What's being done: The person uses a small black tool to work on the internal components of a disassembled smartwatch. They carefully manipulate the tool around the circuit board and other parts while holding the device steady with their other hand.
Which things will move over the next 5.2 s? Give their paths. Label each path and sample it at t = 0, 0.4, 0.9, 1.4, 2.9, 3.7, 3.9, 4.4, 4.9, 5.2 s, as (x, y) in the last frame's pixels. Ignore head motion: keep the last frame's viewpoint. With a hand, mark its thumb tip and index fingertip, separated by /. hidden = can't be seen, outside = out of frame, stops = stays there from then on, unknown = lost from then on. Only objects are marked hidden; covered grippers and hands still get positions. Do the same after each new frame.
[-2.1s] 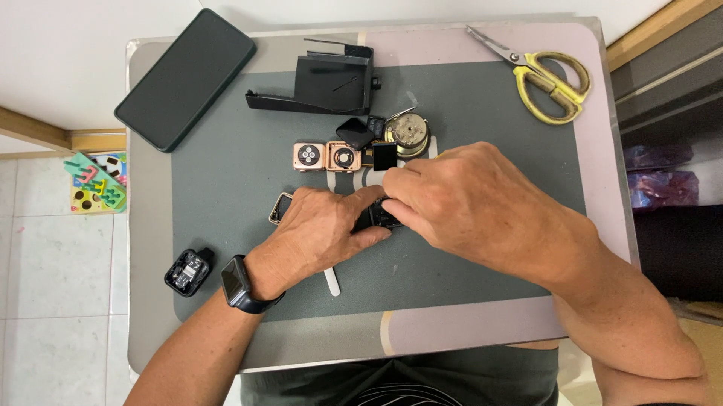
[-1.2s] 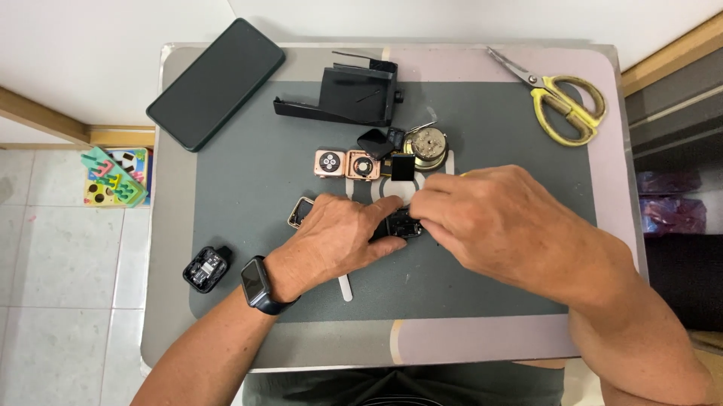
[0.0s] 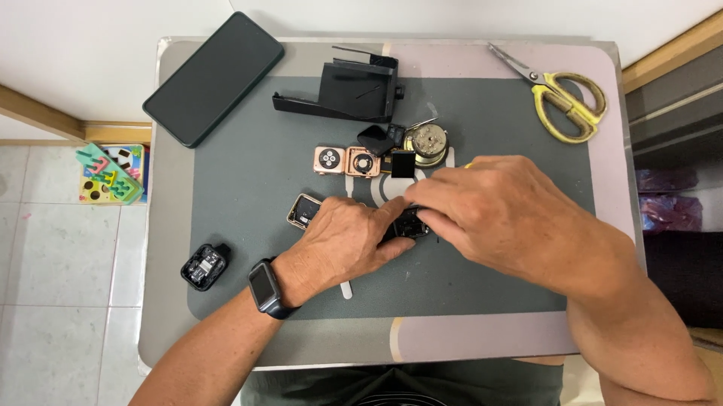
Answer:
small black screwdriver with yellow end: (418, 209) (421, 213) (412, 210) (422, 214) (431, 208) (431, 212) (433, 210) (423, 218) (424, 211) (418, 218)
left hand: (406, 242)/(403, 194) (406, 242)/(396, 202) (406, 243)/(394, 206) (404, 244)/(395, 203) (403, 242)/(399, 204) (403, 243)/(401, 202) (402, 244)/(398, 204) (402, 246)/(406, 202) (401, 244)/(397, 203) (399, 245)/(397, 200)
right hand: (424, 201)/(429, 208) (428, 207)/(416, 210) (418, 196)/(409, 199) (428, 214)/(399, 200) (423, 223)/(412, 200) (433, 220)/(403, 198) (424, 217)/(410, 194) (433, 220)/(396, 198) (424, 220)/(440, 212) (425, 208)/(418, 217)

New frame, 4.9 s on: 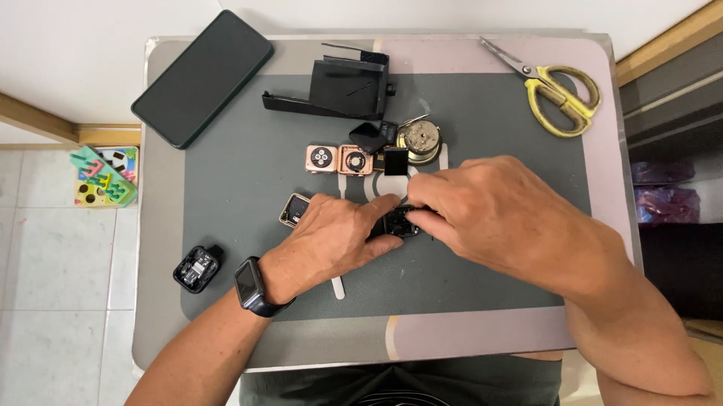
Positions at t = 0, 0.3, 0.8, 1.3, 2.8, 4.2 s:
small black screwdriver with yellow end: (416, 208) (409, 214) (406, 205) (410, 216) (406, 203) (407, 221)
left hand: (396, 241)/(390, 200) (394, 242)/(391, 197) (394, 242)/(395, 197) (395, 242)/(372, 221) (395, 242)/(397, 193) (396, 239)/(356, 235)
right hand: (416, 216)/(432, 208) (417, 204)/(410, 214) (406, 202)/(408, 198) (415, 203)/(387, 205) (404, 201)/(405, 193) (417, 200)/(412, 214)

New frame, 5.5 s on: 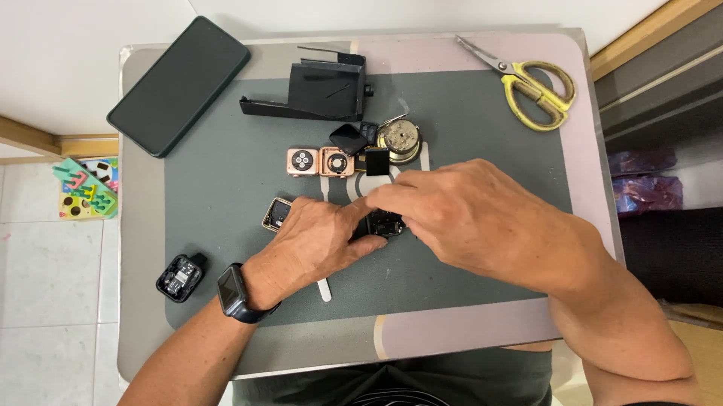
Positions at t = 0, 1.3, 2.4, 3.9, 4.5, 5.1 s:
small black screwdriver with yellow end: (395, 215) (387, 212) (387, 223) (394, 215) (389, 213) (382, 199)
left hand: (378, 242)/(369, 200) (378, 242)/(365, 207) (379, 242)/(339, 237) (379, 240)/(377, 200) (380, 242)/(359, 213) (380, 238)/(375, 196)
right hand: (406, 205)/(379, 208) (393, 200)/(379, 201) (403, 214)/(358, 211) (403, 205)/(419, 220) (393, 199)/(365, 195) (383, 191)/(377, 190)

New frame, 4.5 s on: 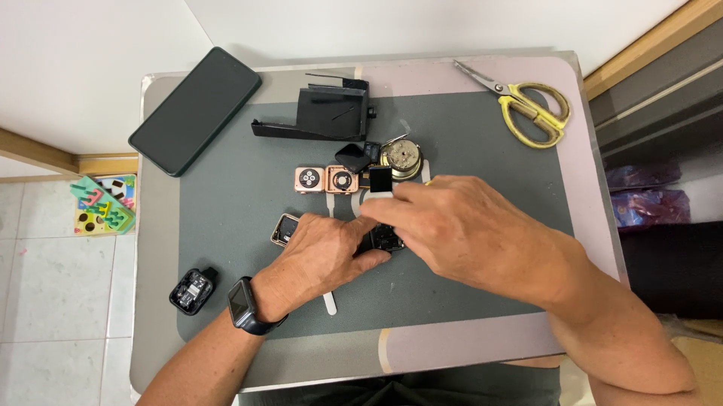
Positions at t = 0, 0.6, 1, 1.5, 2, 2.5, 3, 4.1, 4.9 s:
small black screwdriver with yellow end: (391, 228) (384, 215) (384, 218) (384, 230) (384, 221) (385, 232) (385, 224) (388, 235) (383, 225)
left hand: (383, 256)/(363, 228) (383, 253)/(378, 212) (381, 251)/(376, 214) (381, 253)/(356, 239) (383, 253)/(375, 213) (381, 255)/(358, 238) (382, 254)/(367, 223) (382, 255)/(356, 240) (382, 256)/(377, 209)
right hand: (395, 215)/(368, 211) (385, 207)/(379, 207) (388, 206)/(365, 205) (394, 214)/(374, 221) (386, 213)/(366, 207) (394, 214)/(372, 221) (390, 212)/(369, 210) (397, 221)/(364, 220) (387, 221)/(409, 229)

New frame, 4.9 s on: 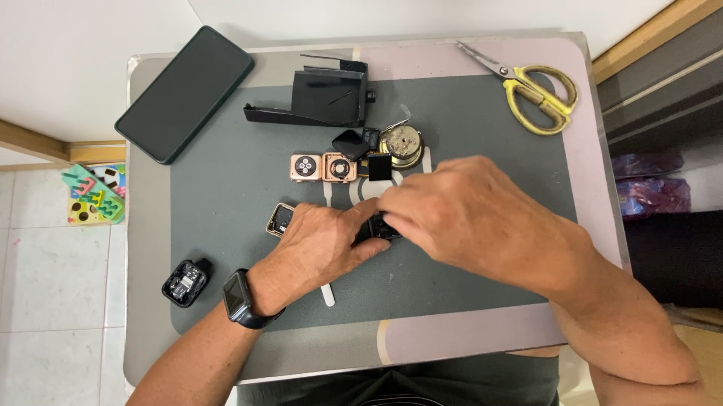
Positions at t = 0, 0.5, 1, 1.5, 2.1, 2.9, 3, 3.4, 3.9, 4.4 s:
small black screwdriver with yellow end: (383, 214) (385, 212) (391, 223) (384, 211) (382, 221) (383, 212) (392, 223) (392, 228) (385, 210) (387, 217)
left hand: (382, 246)/(376, 198) (382, 245)/(376, 199) (380, 244)/(369, 209) (382, 243)/(375, 203) (381, 244)/(364, 214) (382, 246)/(379, 198) (381, 245)/(373, 204) (381, 243)/(353, 232) (380, 242)/(376, 201) (380, 245)/(370, 206)
right hand: (387, 211)/(410, 219) (389, 201)/(407, 210) (400, 203)/(374, 211) (387, 204)/(426, 223) (386, 208)/(370, 208) (384, 210)/(410, 214) (404, 205)/(388, 218) (409, 209)/(366, 215) (386, 208)/(386, 200) (395, 202)/(379, 202)

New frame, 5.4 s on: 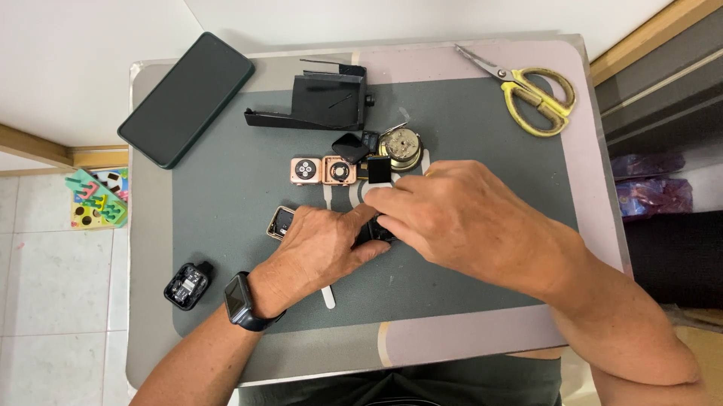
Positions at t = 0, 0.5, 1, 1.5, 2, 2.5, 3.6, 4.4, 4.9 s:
small black screwdriver with yellow end: (381, 215) (390, 230) (384, 224) (384, 220) (388, 235) (380, 221) (376, 213) (381, 221) (383, 221)
left hand: (381, 247)/(371, 208) (380, 246)/(353, 230) (383, 243)/(370, 209) (382, 247)/(366, 212) (382, 245)/(354, 234) (381, 246)/(373, 206) (382, 242)/(374, 205) (381, 242)/(359, 218) (380, 241)/(363, 213)
right hand: (381, 209)/(384, 206) (401, 209)/(366, 216) (380, 228)/(378, 211) (387, 206)/(379, 209) (411, 219)/(363, 219) (381, 221)/(388, 212) (379, 208)/(411, 216) (389, 204)/(367, 205) (386, 207)/(372, 210)

